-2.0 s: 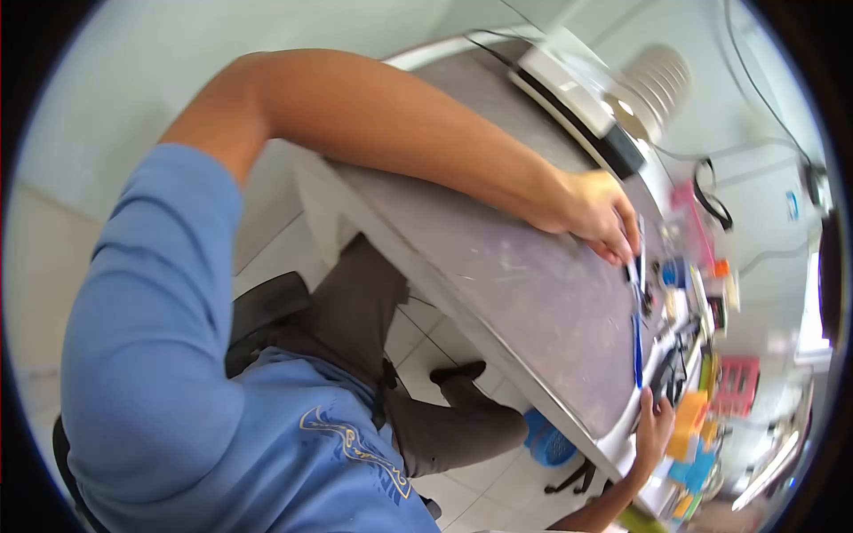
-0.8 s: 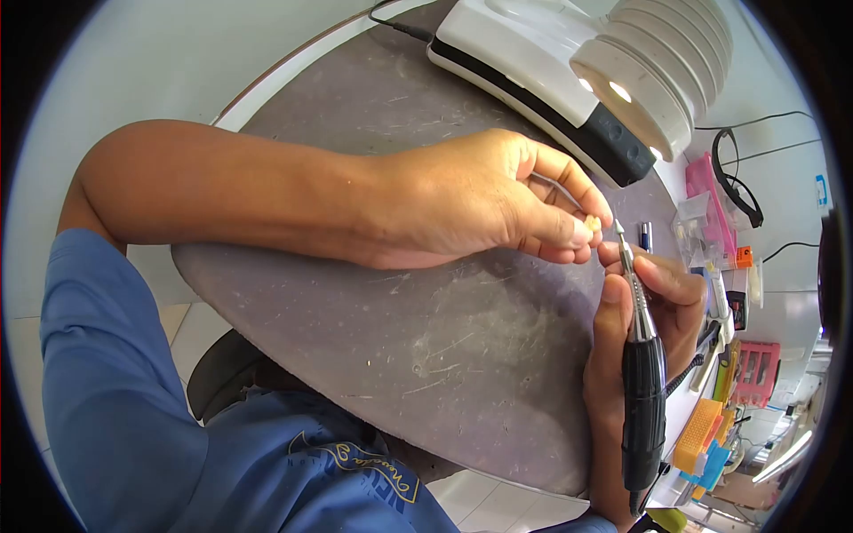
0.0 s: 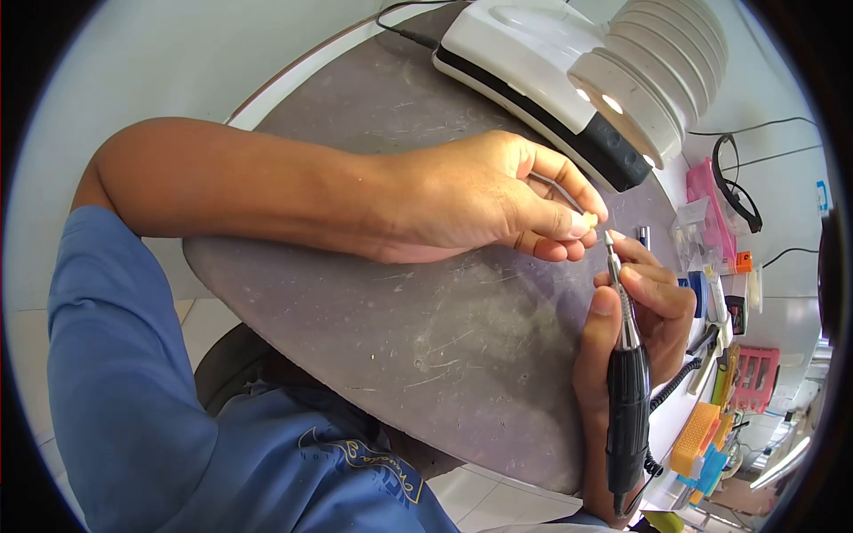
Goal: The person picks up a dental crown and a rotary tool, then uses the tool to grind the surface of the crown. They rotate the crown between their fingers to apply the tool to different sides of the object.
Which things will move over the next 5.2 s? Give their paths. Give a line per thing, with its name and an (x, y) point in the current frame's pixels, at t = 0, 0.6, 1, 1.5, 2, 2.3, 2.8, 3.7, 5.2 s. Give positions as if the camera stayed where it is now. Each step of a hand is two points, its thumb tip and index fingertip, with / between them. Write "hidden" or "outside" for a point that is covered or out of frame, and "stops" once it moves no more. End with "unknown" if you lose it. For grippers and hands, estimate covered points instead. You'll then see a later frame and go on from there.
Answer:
small ivory dental crown: (589, 220) (585, 215) (586, 220) (586, 216) (588, 220) (588, 217) (586, 218) (587, 221) (598, 256)
black and silver rotary tool: (628, 369) (631, 363) (624, 362) (622, 361) (625, 361) (626, 356) (624, 358) (622, 362) (654, 338)
left hand: (598, 223)/(598, 227) (593, 234)/(592, 224) (597, 235)/(596, 225) (597, 233)/(593, 223) (598, 230)/(593, 223) (598, 235)/(594, 225) (596, 232)/(592, 226) (593, 239)/(593, 226) (604, 236)/(591, 249)
right hand: (592, 289)/(631, 276) (593, 284)/(625, 271) (585, 285)/(617, 272) (581, 285)/(613, 273) (584, 287)/(615, 273) (588, 279)/(619, 267) unknown

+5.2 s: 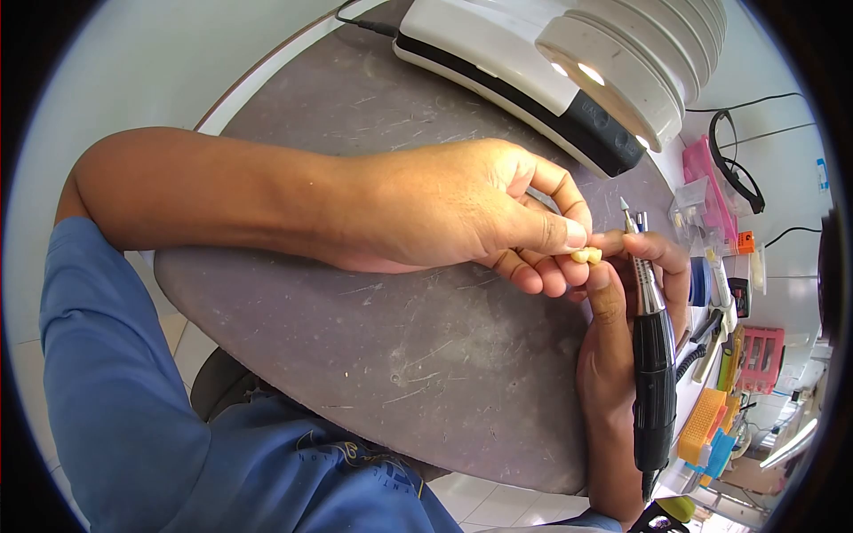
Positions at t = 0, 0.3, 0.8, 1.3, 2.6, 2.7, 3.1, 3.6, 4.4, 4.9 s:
small ivory dental crown: (588, 255) (594, 257) (589, 258) (593, 261) (594, 237) (593, 237) (590, 235) stops
black and silver rotary tool: (653, 344) (652, 344) (649, 347) (650, 347) (651, 363) (649, 363) (644, 360) (639, 362) (635, 366) (630, 368)
left hand: (592, 233)/(579, 248) (599, 235)/(588, 249) (595, 252)/(583, 250) (600, 267)/(588, 256) (588, 232)/(588, 224) (592, 236)/(585, 232) (589, 235)/(582, 231) (586, 234)/(582, 230) (582, 235)/(584, 227) (589, 237)/(576, 230)
right hand: (599, 270)/(628, 231) (594, 272)/(632, 237) (589, 273)/(629, 240) (585, 275)/(628, 243) (625, 302)/(651, 283) (618, 300)/(649, 283) (582, 300)/(639, 279) (596, 307)/(633, 282) (575, 305)/(637, 286) (572, 306)/(634, 282)

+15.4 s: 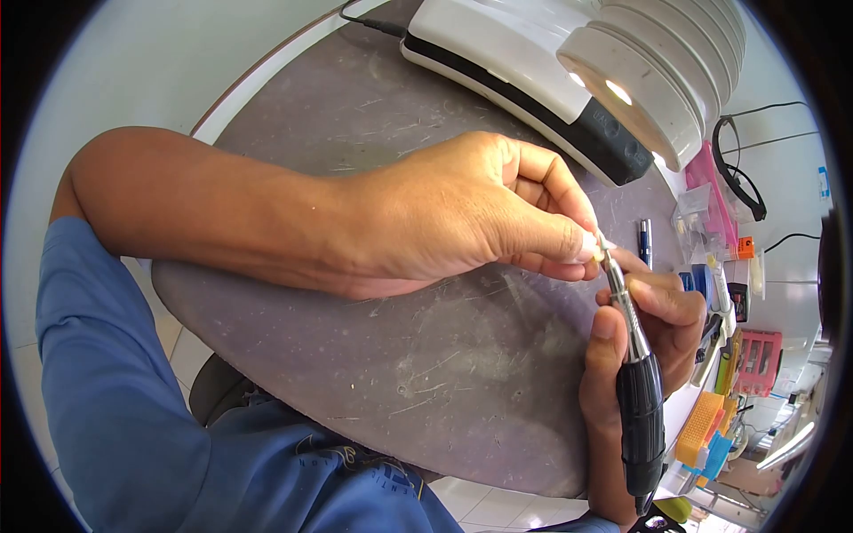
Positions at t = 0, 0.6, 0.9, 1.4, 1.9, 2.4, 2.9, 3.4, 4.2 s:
right hand: (579, 322)/(638, 294) (582, 319)/(638, 292) (583, 316)/(642, 289) (581, 322)/(641, 294) (587, 321)/(644, 290) (586, 318)/(640, 288) (579, 321)/(638, 291) (620, 323)/(649, 287) (603, 328)/(650, 299)

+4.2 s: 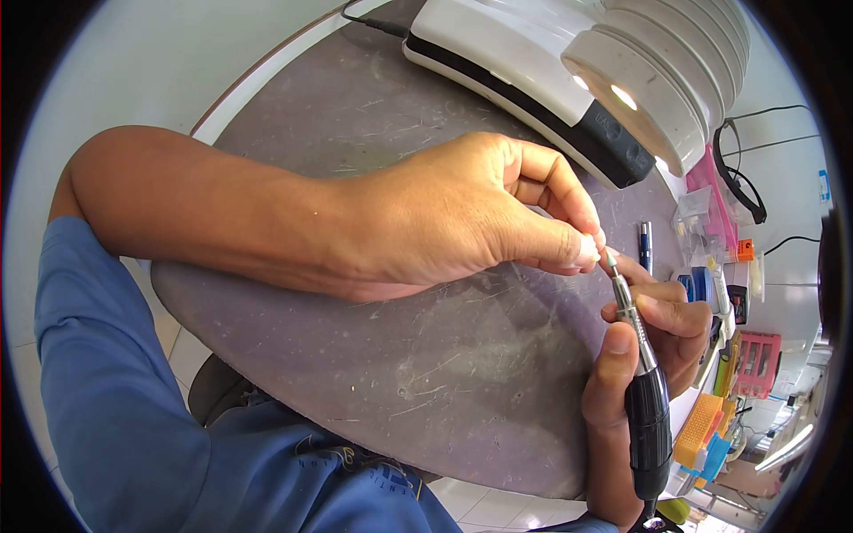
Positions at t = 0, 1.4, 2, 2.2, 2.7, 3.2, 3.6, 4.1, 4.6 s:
right hand: (604, 332)/(651, 302) (590, 332)/(644, 300) stops

